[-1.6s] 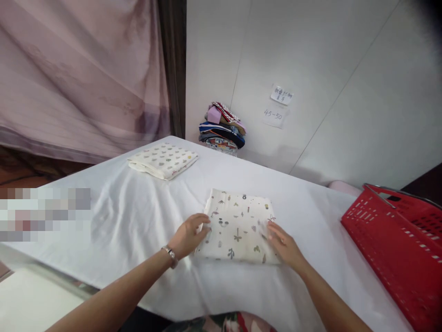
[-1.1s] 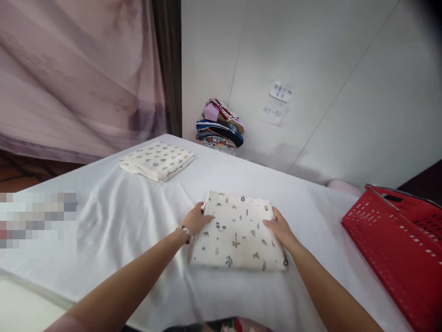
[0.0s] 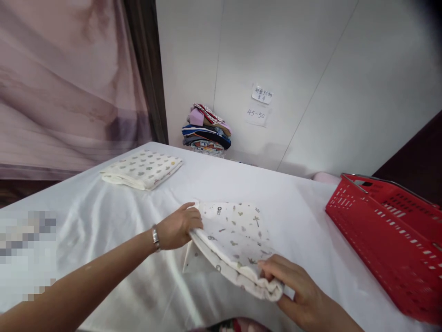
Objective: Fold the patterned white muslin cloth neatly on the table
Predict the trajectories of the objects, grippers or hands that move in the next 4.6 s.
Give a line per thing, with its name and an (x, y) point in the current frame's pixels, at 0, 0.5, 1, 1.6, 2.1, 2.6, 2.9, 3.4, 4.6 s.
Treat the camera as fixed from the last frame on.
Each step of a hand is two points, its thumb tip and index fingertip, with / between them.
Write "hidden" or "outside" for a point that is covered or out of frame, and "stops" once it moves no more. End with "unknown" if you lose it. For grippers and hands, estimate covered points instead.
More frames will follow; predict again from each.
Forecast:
white muslin cloth with small animal and plant print: (231, 244) (236, 305) (244, 306) (231, 230) (224, 209) (225, 227) (224, 224) (225, 229) (223, 230)
left hand: (195, 232)/(204, 234) outside unknown
right hand: (275, 293)/(257, 270) outside (357, 326)/(351, 314) (308, 123)/(316, 107) (256, 162)/(256, 156) (262, 254)/(252, 252) (265, 245)/(253, 241) (264, 252)/(252, 247) (251, 259)/(246, 250)

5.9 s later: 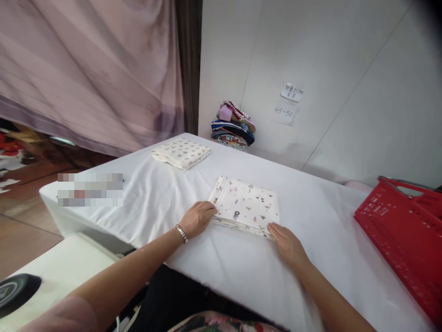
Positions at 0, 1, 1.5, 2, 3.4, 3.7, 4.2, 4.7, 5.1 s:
white muslin cloth with small animal and plant print: (246, 206) (246, 206) (245, 206) (248, 207) (247, 210) (253, 211) (260, 215) stops
left hand: (211, 214)/(219, 213) (217, 228)/(224, 224) (208, 213)/(207, 216) (207, 214)/(207, 216) (209, 209)/(207, 199) (220, 222)/(218, 210) (230, 220)/(227, 218) (225, 198)/(228, 190) (222, 193)/(226, 191)
right hand: (280, 236)/(267, 227) (241, 235)/(238, 218) (244, 228)/(239, 218) (226, 211)/(216, 208) unknown

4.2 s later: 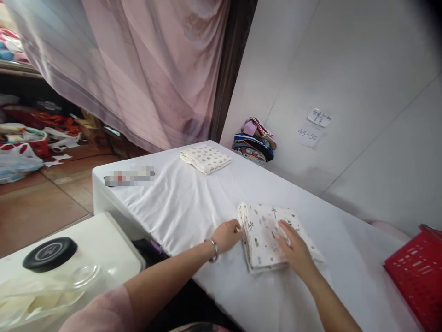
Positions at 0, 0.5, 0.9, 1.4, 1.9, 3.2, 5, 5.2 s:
white muslin cloth with small animal and plant print: (275, 236) (279, 235) (276, 233) (274, 233) (274, 231) (271, 228) (276, 247) (269, 242)
left hand: (244, 233)/(241, 230) (240, 209)/(244, 202) (238, 204)/(242, 203) (236, 208)/(243, 197) (236, 205)/(243, 203) (264, 254)/(269, 241) (245, 222)/(241, 211) (241, 218)/(237, 209)

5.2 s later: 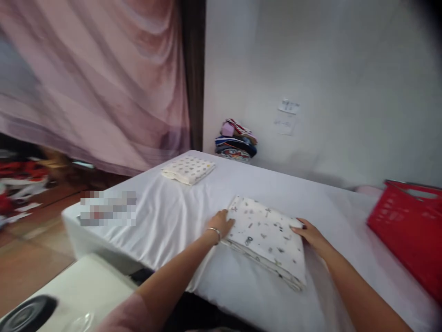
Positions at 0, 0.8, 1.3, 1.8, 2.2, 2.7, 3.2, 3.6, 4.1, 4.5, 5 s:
white muslin cloth with small animal and plant print: (264, 235) (245, 230) (245, 229) (250, 232) (248, 233) (252, 235) (247, 237) (246, 236) (247, 234) (269, 224) (268, 221)
left hand: (233, 219)/(228, 212) (245, 234)/(244, 219) (247, 242)/(245, 225) (247, 243)/(246, 231) (238, 258)/(239, 239) (216, 223)/(226, 216) (213, 223)/(223, 218) (211, 223)/(222, 218) (212, 219)/(221, 214) (241, 226)/(246, 223) (255, 238)/(262, 230)
right hand: (293, 226)/(295, 219) (288, 244)/(283, 229) (294, 242)/(287, 230) (296, 244)/(286, 230) (293, 244)/(286, 230) (292, 247)/(289, 232) (288, 247)/(287, 235) (286, 247)/(285, 234) (292, 241)/(285, 230) (312, 223)/(309, 216) (314, 260)/(310, 254)

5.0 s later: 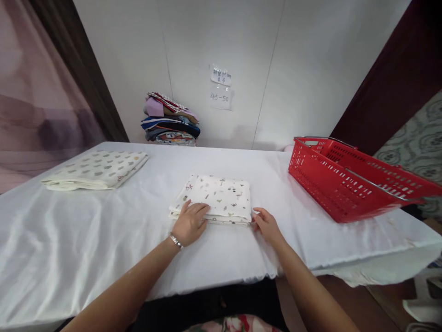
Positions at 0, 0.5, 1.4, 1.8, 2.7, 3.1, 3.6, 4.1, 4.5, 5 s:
left hand: (205, 219)/(211, 208) (244, 219)/(244, 211) (244, 219)/(244, 216) (241, 224)/(245, 218) (170, 218)/(171, 222) (174, 217)/(176, 220) (174, 211)/(175, 215) (170, 212)/(172, 218) (180, 213)/(178, 217) (172, 214)/(172, 218)
right hand: (254, 214)/(253, 210) (252, 212)/(251, 205) (252, 225)/(249, 225) (248, 219)/(247, 214) (188, 218)/(185, 216) (181, 207)/(181, 210) (182, 210)/(180, 212) (183, 204)/(186, 210) (183, 201)/(184, 205) (181, 208)/(179, 210)

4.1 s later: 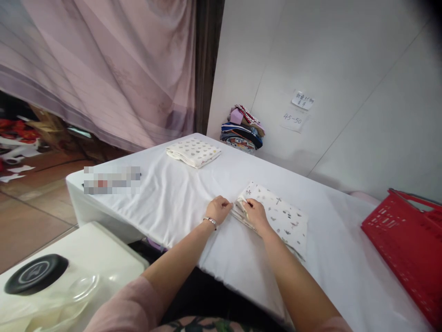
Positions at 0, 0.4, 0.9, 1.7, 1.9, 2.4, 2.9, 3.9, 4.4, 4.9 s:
left hand: (231, 204)/(230, 208) (237, 208)/(233, 211) (231, 205)/(231, 209) (231, 207)/(228, 211) (231, 208)/(229, 211) (232, 207)/(231, 209) (234, 207)/(233, 211) (231, 206)/(227, 209) (232, 209)/(231, 210) (226, 204)/(229, 198)

